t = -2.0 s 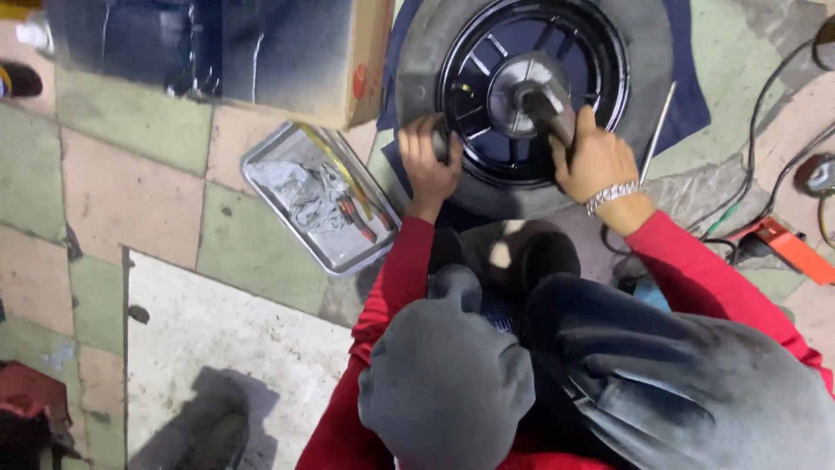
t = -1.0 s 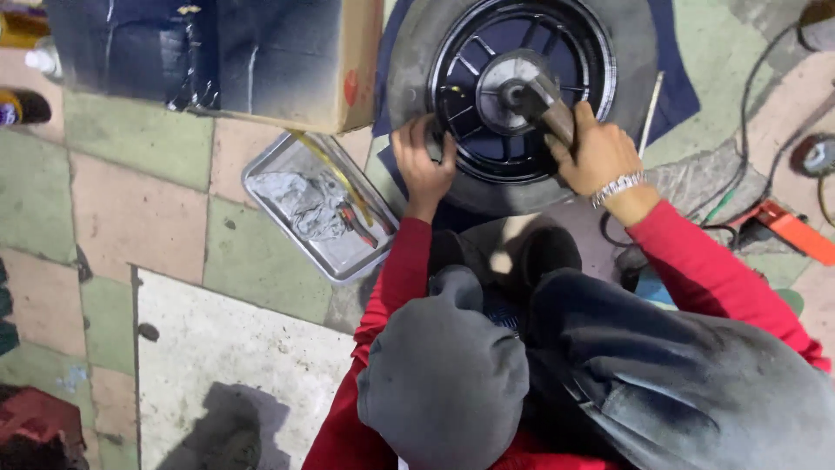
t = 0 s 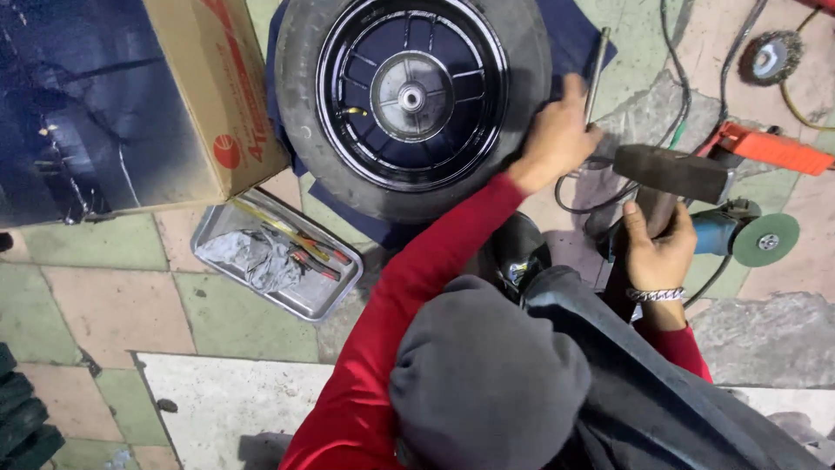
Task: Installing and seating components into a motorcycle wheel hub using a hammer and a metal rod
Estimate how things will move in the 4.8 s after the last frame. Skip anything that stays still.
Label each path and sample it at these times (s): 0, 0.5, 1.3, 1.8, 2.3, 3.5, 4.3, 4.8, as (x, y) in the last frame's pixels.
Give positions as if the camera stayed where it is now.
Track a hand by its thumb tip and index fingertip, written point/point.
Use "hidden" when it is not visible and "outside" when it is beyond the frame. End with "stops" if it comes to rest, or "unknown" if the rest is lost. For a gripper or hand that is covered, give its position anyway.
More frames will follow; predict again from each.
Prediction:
wooden-handled sledge hammer: (656, 209) (547, 193) (548, 205) (545, 205) (545, 204) (473, 119) (546, 149) (600, 161)
steel rod: (595, 81) (366, 105) (395, 98) (396, 99) (395, 99) hidden (377, 94) (380, 79)
left hand: (599, 131)/(579, 94) (389, 108)/(383, 94) (421, 100)/(412, 89) (424, 97)/(415, 80) (426, 97)/(416, 83) (413, 101)/(410, 92) (414, 95)/(402, 87) (416, 93)/(406, 88)
right hand: (631, 203)/(649, 202) (525, 202)/(544, 177) (526, 209)/(546, 215) (525, 211)/(540, 202) (527, 207)/(535, 184) (449, 153)/(483, 109) (516, 177)/(556, 130) (574, 175)/(595, 104)

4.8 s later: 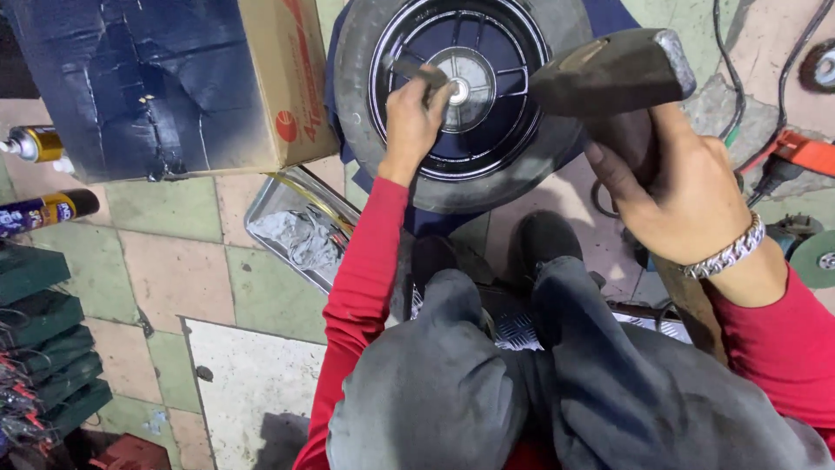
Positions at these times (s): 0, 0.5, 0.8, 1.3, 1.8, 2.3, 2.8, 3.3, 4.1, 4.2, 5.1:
wooden-handled sledge hammer: (626, 141) (624, 141) (616, 146) (596, 162) (574, 126) (585, 109) (609, 105) (624, 131) (616, 122) (611, 122) (544, 113)
steel rod: (423, 74) (439, 65) (453, 72) (459, 67) (463, 60) (465, 66) (437, 51) (438, 78) (455, 77) (456, 78) hidden
left hand: (455, 88)/(446, 83) (463, 84)/(449, 83) (464, 89)/(440, 89) (463, 91)/(448, 82) (459, 87)/(455, 81) (457, 87)/(463, 71) (454, 78)/(446, 48) (450, 89)/(451, 88) (456, 87)/(459, 75) (455, 86)/(460, 72) (455, 95)/(459, 80)
right hand: (598, 153)/(622, 86) (593, 149)/(615, 94) (583, 157)/(608, 104) (560, 172)/(585, 104) (529, 135)/(583, 107) (521, 99)/(550, 25) (547, 112)/(593, 42) (582, 142)/(611, 72) (585, 136)/(607, 92) (581, 135)/(598, 75) (516, 140)/(557, 105)

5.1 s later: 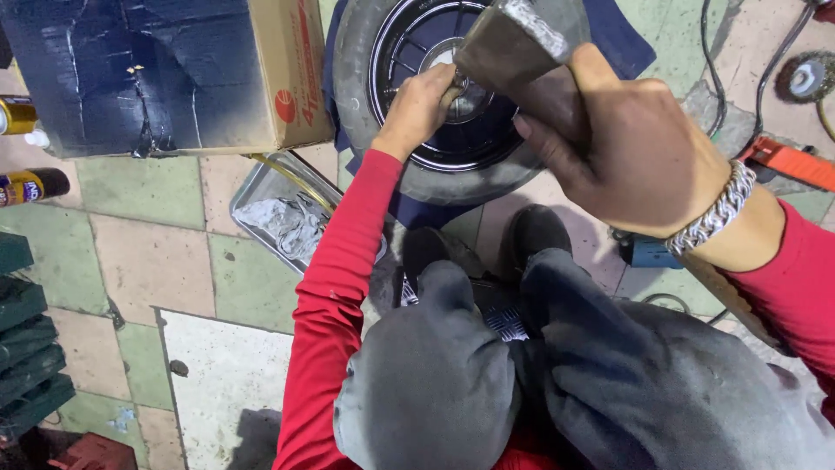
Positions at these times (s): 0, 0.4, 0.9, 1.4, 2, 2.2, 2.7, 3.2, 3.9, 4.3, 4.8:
wooden-handled sledge hammer: (555, 102) (542, 105) (534, 102) (600, 99) (612, 178) (609, 176) (661, 125) (658, 103) (649, 118) stops
steel rod: hidden hidden hidden (436, 77) (547, 160) (569, 158) (629, 117) (630, 112) (630, 104) stops
left hand: (455, 89)/(460, 75) (448, 91)/(451, 91) (457, 90)/(456, 85) (451, 86)/(448, 79) (557, 212)/(547, 206) (578, 216)/(563, 211) (562, 204)/(559, 199) (542, 210)/(540, 204) (333, 240)/(324, 236) (338, 242)/(331, 238) (343, 245)/(331, 241)
right hand: (528, 127)/(568, 94) (518, 134)/(565, 107) (514, 129)/(554, 103) (561, 124)/(597, 82) (577, 180)/(601, 166) (566, 185)/(597, 160) (625, 130)/(650, 104) (638, 99)/(698, 70) (441, 211)/(433, 196) (444, 204)/(435, 193) (447, 205)/(439, 196)

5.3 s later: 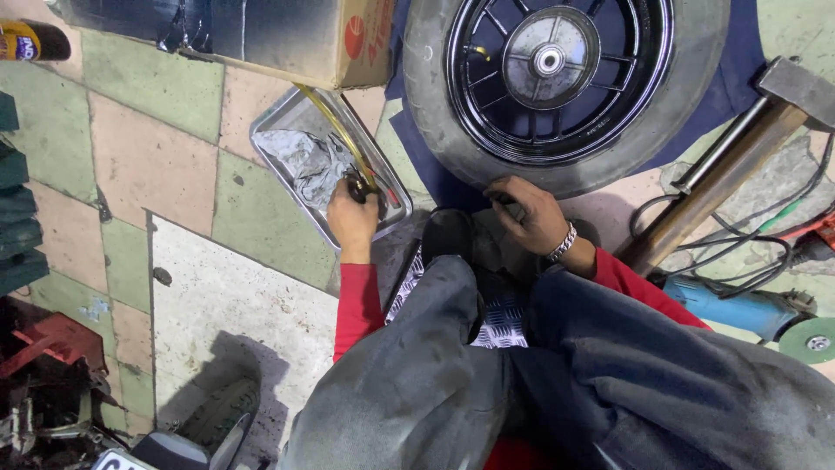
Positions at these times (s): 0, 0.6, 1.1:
small metal bearing: (357, 189) (410, 167) hidden
dark round ring: (506, 204) (558, 184) outside
left hand: (369, 197)/(353, 184) (436, 144)/(434, 169) unknown
right hand: (493, 202)/(487, 187) (533, 194)/(539, 168) unknown

